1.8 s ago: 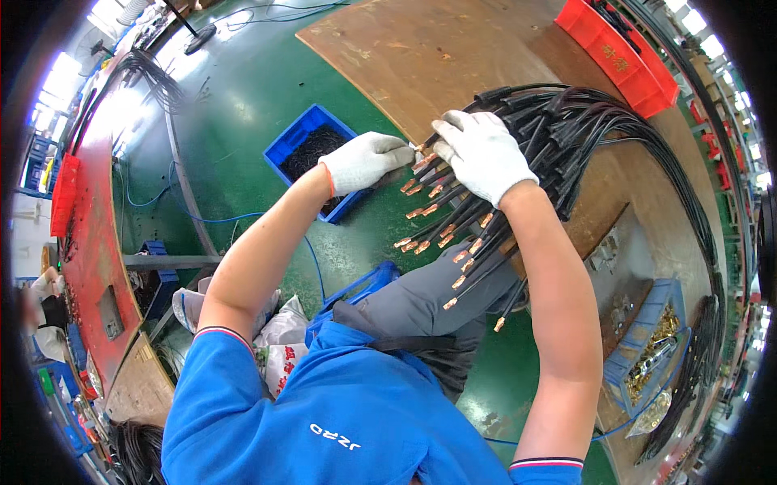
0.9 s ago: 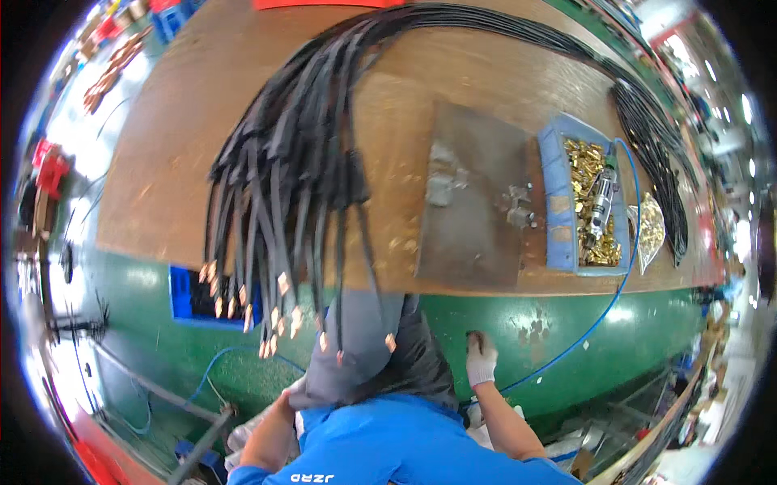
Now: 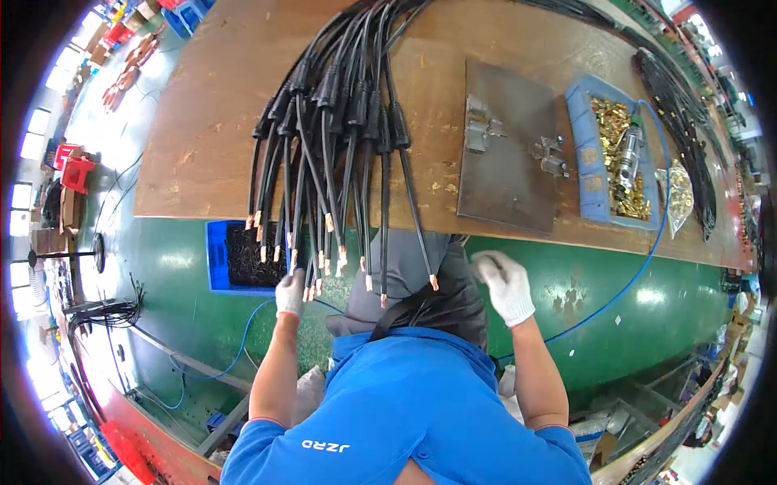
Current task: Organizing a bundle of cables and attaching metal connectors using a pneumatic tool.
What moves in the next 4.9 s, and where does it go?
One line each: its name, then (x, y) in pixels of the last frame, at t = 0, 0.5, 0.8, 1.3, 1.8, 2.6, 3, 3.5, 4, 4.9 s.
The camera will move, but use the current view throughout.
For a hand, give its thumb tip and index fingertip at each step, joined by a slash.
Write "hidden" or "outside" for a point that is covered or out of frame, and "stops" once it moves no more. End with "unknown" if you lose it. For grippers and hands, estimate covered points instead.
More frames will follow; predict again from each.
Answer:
black cable with rubber boot: hidden hidden hidden hidden (328, 95) (354, 92) (322, 83) (327, 68) (320, 77) (327, 78)
left hand: (302, 273)/(304, 274) (328, 210)/(331, 189) (394, 202)/(383, 192) (369, 197)/(377, 184) (330, 133)/(311, 137) (390, 199)/(399, 181) (385, 176)/(391, 156) (402, 151)/(413, 138) (409, 154)/(409, 144) (435, 129)/(454, 106)
right hand: (483, 261)/(478, 253) (407, 247)/(404, 246) (431, 252)/(432, 261) (365, 266)/(383, 275) (399, 263)/(412, 264) (444, 228)/(444, 208) (421, 185)/(437, 180) (516, 157)/(522, 158) (599, 155)/(595, 139) (547, 141)/(534, 128)

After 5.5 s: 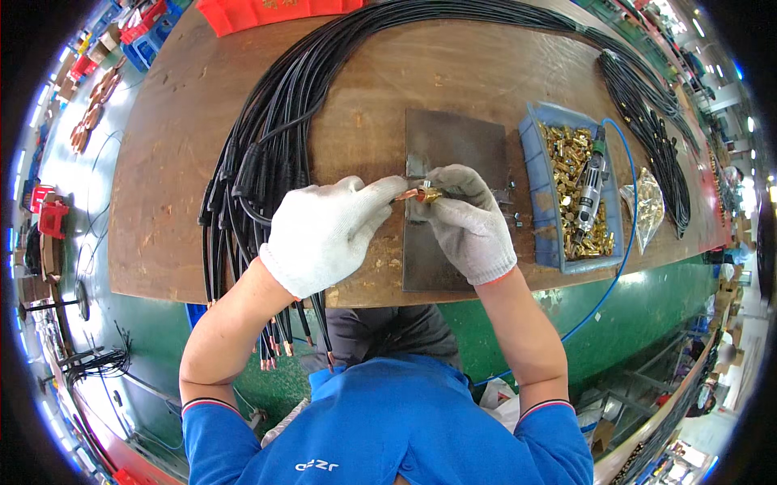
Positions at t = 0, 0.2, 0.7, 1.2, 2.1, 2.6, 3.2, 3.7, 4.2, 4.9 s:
black cable with rubber boot: (249, 172) (248, 172) (251, 169) (251, 169) (256, 166) (268, 174) (268, 169) (267, 167) stops
brass connector: (427, 194) (430, 189) (431, 187) (423, 190) (411, 183) (414, 187) (425, 185) stops
pneumatic screwdriver with blue hose: (591, 188) (591, 188) (591, 188) (591, 188) (591, 188) (591, 188) (591, 188) (599, 168) (601, 156) (483, 127)
left hand: (379, 215)/(398, 184) (379, 211)/(399, 180) (383, 210)/(404, 179) (383, 211)/(404, 182) (388, 191)/(389, 182) (394, 194)/(397, 184) stops
right hand: (446, 207)/(443, 173) (450, 204)/(454, 172) (443, 202)/(455, 179) (444, 197)/(451, 177) (424, 188)/(421, 176) (426, 185)/(426, 175) (509, 160)/(510, 148) (585, 185)/(611, 166) (642, 133)/(622, 112) (449, 131)/(455, 96)

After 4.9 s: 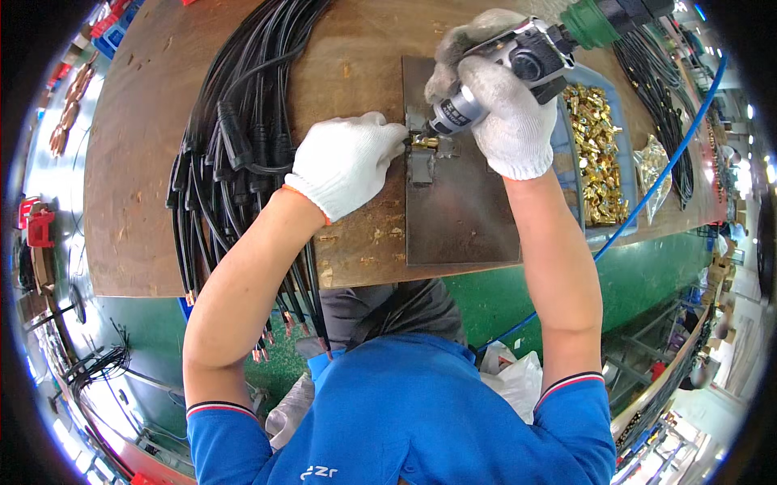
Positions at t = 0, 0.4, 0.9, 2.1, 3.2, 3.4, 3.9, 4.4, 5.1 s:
black cable with rubber boot: (233, 135) (235, 132) (235, 133) (224, 143) (307, 160) (369, 182) (422, 234) (434, 234) (458, 222)
brass connector: (425, 142) (424, 141) (423, 142) (436, 162) (554, 149) (569, 199) (519, 241) (522, 247) (499, 229)
pneumatic screwdriver with blue hose: (510, 70) (486, 68) (481, 69) (611, 156) stops
left hand: (394, 148)/(396, 138) (393, 147)/(396, 135) (387, 146)/(392, 136) (409, 178)/(407, 158) (300, 165)/(313, 124) (343, 193)/(360, 149) (397, 253)/(410, 192) (397, 250)/(407, 193) (446, 248)/(458, 197)
right hand: (463, 74)/(470, 34) (423, 77)/(433, 53) (420, 79)/(428, 54) (449, 167)/(438, 152) (579, 140)/(548, 130) (586, 207)/(564, 178) (527, 258)/(533, 232) (529, 264)/(532, 241) (510, 242)/(511, 226)

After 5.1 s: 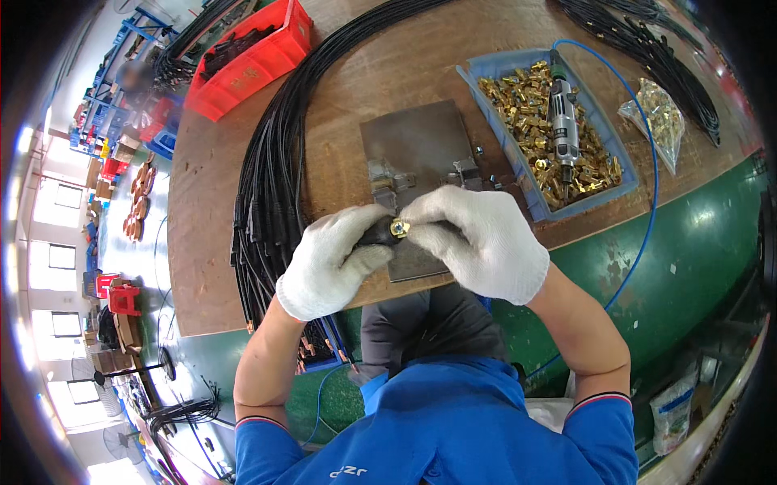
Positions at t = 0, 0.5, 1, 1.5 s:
black cable with rubber boot: (376, 232) (387, 189) (335, 119) (342, 103)
brass connector: (399, 227) (409, 179) hidden hidden
left hand: (390, 256)/(385, 215) (391, 209)/(394, 145) (294, 76)/(343, 74) (371, 105)/(384, 105)
right hand: (416, 235)/(412, 222) (411, 190)/(406, 175) (385, 96)/(375, 110) (362, 87)/(351, 105)

